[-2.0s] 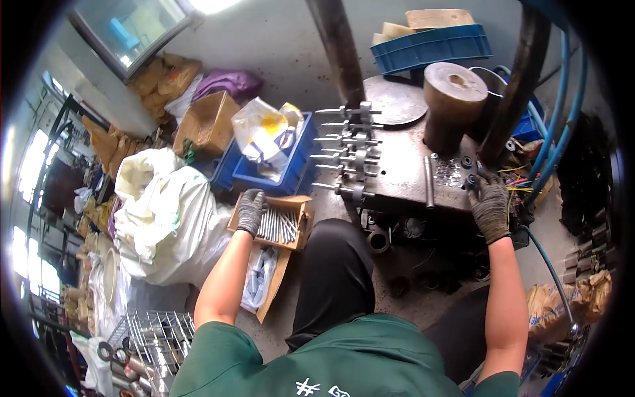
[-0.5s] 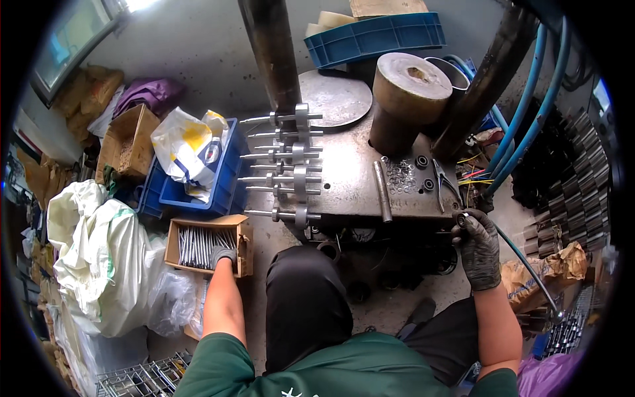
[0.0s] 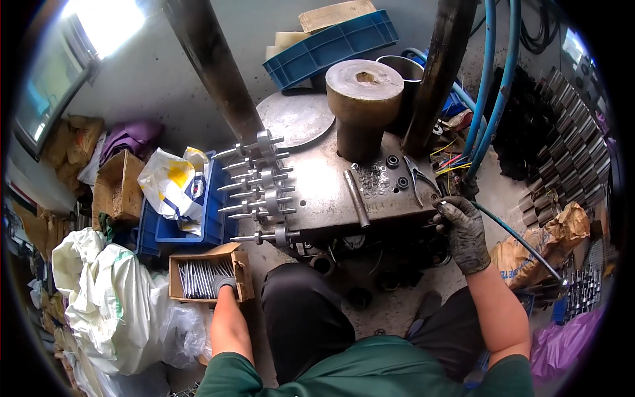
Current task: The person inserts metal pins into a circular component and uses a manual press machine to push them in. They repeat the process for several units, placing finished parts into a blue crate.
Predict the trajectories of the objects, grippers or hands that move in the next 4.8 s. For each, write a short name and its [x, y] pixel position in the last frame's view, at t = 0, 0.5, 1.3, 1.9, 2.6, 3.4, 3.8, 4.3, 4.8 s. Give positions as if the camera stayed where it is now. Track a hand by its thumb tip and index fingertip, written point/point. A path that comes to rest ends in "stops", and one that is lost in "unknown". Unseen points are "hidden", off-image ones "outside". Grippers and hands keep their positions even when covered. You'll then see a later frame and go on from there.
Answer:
bunch of steel pins: hidden hidden [216, 271] [235, 244] [323, 154] [332, 177] stops
steel pin: hidden hidden hidden hidden hidden [369, 193] [411, 229] stops
small ball bearing: [440, 203] [437, 208] [440, 212] [428, 211] [422, 206] [424, 203] [424, 201] [419, 208] [421, 212]
left hand: [230, 270]/[226, 273] [231, 274]/[228, 278] [232, 273]/[231, 277] [250, 254]/[245, 231] [331, 164]/[304, 153] [371, 217]/[373, 206] [406, 249]/[411, 242] [403, 243]/[403, 241] [404, 246]/[403, 241]
right hand: [446, 206]/[443, 201] [441, 210]/[437, 206] [440, 214]/[439, 210] [429, 218]/[428, 209] [423, 212]/[422, 205] [434, 207]/[425, 192] [428, 212]/[420, 199] [430, 205]/[415, 197] [431, 206]/[411, 201]

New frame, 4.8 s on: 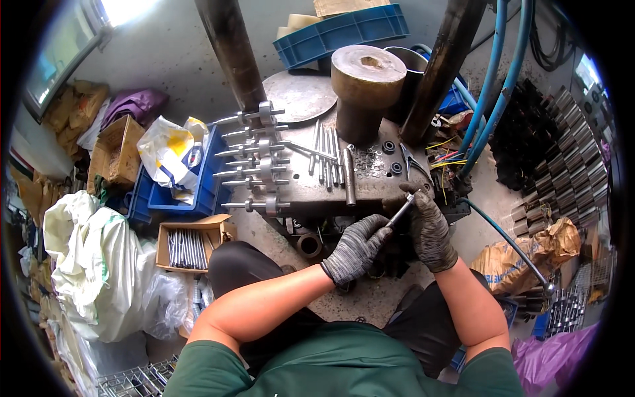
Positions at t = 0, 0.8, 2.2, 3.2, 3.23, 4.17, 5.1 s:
bunch of steel pins: [326, 156] [324, 146] [323, 143] [326, 155] stops
steel pin: [398, 214] [433, 169] [502, 306] hidden hidden hidden hidden
small ball bearing: [411, 198] [439, 161] hidden hidden hidden hidden hidden
left hand: [390, 230]/[390, 226] [333, 165]/[319, 148] [322, 157]/[308, 143] [296, 144]/[290, 136] [297, 144]/[290, 136] [295, 145]/[289, 137] [399, 272]/[407, 257]
right hand: [421, 192]/[401, 186] [429, 167]/[424, 160] [498, 312]/[501, 310] [484, 359]/[485, 359] [484, 360]/[485, 359] [485, 354]/[479, 363] [493, 336]/[505, 285]

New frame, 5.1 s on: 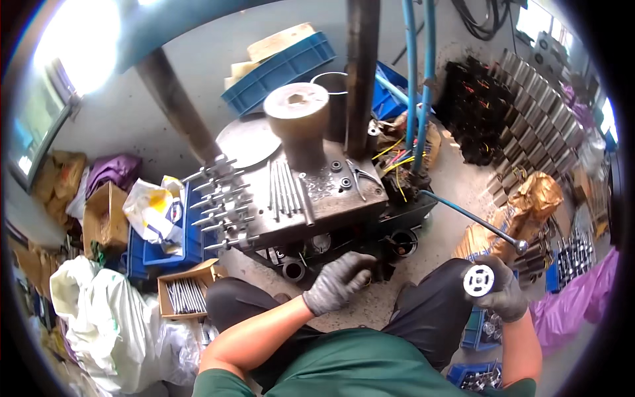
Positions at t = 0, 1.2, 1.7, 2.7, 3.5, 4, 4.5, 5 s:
steel pin: hidden [337, 245] [335, 240] [274, 89] [285, 74] [286, 80] [295, 76] [295, 74]
small ball bearing: hidden [334, 235] [326, 221] [254, 81] [281, 58] [282, 66] [292, 61] [289, 61]
round perforated metal rotor: [478, 280] [301, 92] [299, 97] stops
steel pressing sleeve: [306, 200] [304, 201] [307, 198] [212, 74] [272, 30] [276, 34] [288, 29] [279, 30]
blue lever with chrome ball knob: [472, 215] [472, 215] [472, 215] [466, 160] [466, 170] [453, 228] stops
left hand: [367, 273]/[371, 258] [352, 248]/[353, 250] [335, 230]/[338, 231] [269, 79]/[253, 68] [288, 74]/[289, 61] [288, 77]/[286, 76] [298, 73]/[295, 76] [299, 75]/[297, 74]
right hand: [477, 306]/[476, 257] [300, 97]/[311, 78] [359, 127]/[352, 120] [476, 91]/[480, 91] [478, 106]/[477, 107] [464, 275]/[464, 260] [469, 275]/[472, 269] [472, 270]/[474, 263]

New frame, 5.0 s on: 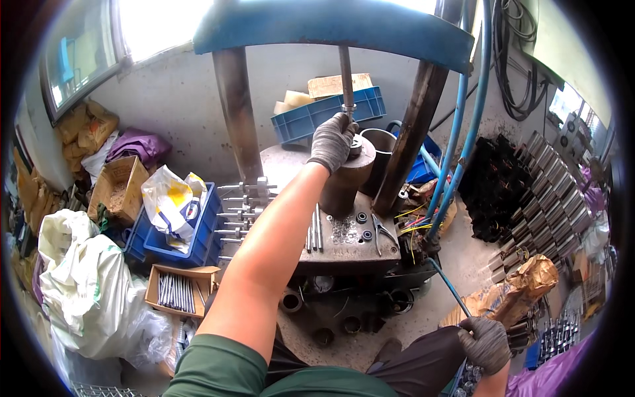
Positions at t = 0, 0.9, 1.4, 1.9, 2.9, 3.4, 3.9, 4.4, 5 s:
small ball bearing: [349, 108] [353, 109] [353, 111] [354, 114] [355, 115] [352, 116] [352, 121] [352, 123] hidden
steel pressing sleeve: [346, 75] [357, 78] [356, 80] [358, 84] [358, 83] [356, 85] [354, 92] stops
blue lever with chrome ball knob: [454, 294] [455, 296] [454, 295] [470, 281] [456, 296] stops
right hand: [462, 333]/[465, 327] [460, 337]/[461, 328] [461, 337]/[460, 328] [503, 277]/[503, 265] [462, 339]/[462, 328] [454, 344]/[461, 343] [463, 333]/[465, 325] [460, 343]/[460, 334] [463, 343]/[462, 337]

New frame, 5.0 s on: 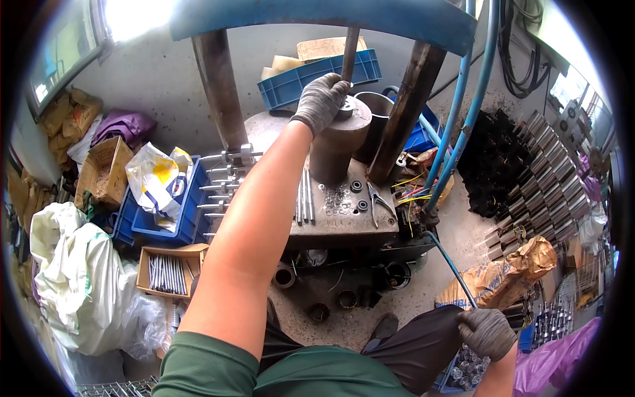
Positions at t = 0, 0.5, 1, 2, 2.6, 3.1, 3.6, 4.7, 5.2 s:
steel pin: [344, 92] [340, 93] [340, 100] [329, 266] [256, 194] [228, 172] stops
steel pin: hidden hidden hidden hidden hidden hidden hidden [346, 258] [360, 261]
small ball bearing: [362, 205] [362, 205] [362, 205] [362, 205] [362, 205] [362, 205] [362, 205] [365, 223] [369, 229]
round perforated metal rotor: [344, 108] [344, 108] [344, 112] [331, 273] [279, 208] [242, 171] stops
steel pressing sleeve: [349, 56] [345, 56] [355, 61] [321, 215] stops
blue lever with chrome ball knob: [457, 275] [478, 226] [479, 210] [471, 269] stops
left hand: [348, 85]/[349, 90] [347, 81]/[347, 77] [352, 93]/[352, 83] [326, 237]/[335, 248] [247, 186]/[253, 185] [206, 182]/[213, 178] [304, 238]/[299, 217] [342, 280]/[348, 264] [354, 287]/[359, 275]
right hand: [463, 326]/[462, 318] [522, 181]/[521, 167] [498, 145]/[515, 124] [397, 255]/[382, 244] [379, 246]/[375, 240] [375, 241]/[372, 232] [370, 220]/[371, 206] [365, 228]/[363, 217] [375, 238]/[368, 222]

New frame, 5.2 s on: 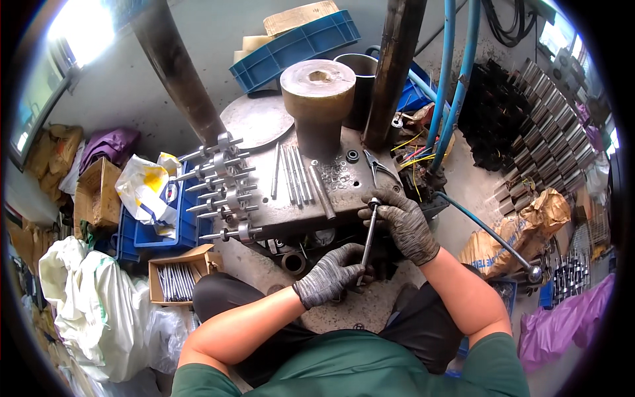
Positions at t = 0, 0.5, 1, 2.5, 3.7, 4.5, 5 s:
left hand: [366, 267]/[371, 253] [364, 265]/[367, 251] [356, 261]/[360, 248] [326, 295]/[330, 281] [306, 290]/[306, 277] [320, 293]/[319, 281] [360, 294]/[363, 279]
right hand: [382, 210]/[372, 194] [375, 206]/[362, 206] [374, 212]/[358, 203] [492, 346]/[497, 343] [493, 325]/[495, 332] [483, 330]/[478, 339] [509, 307]/[502, 288]

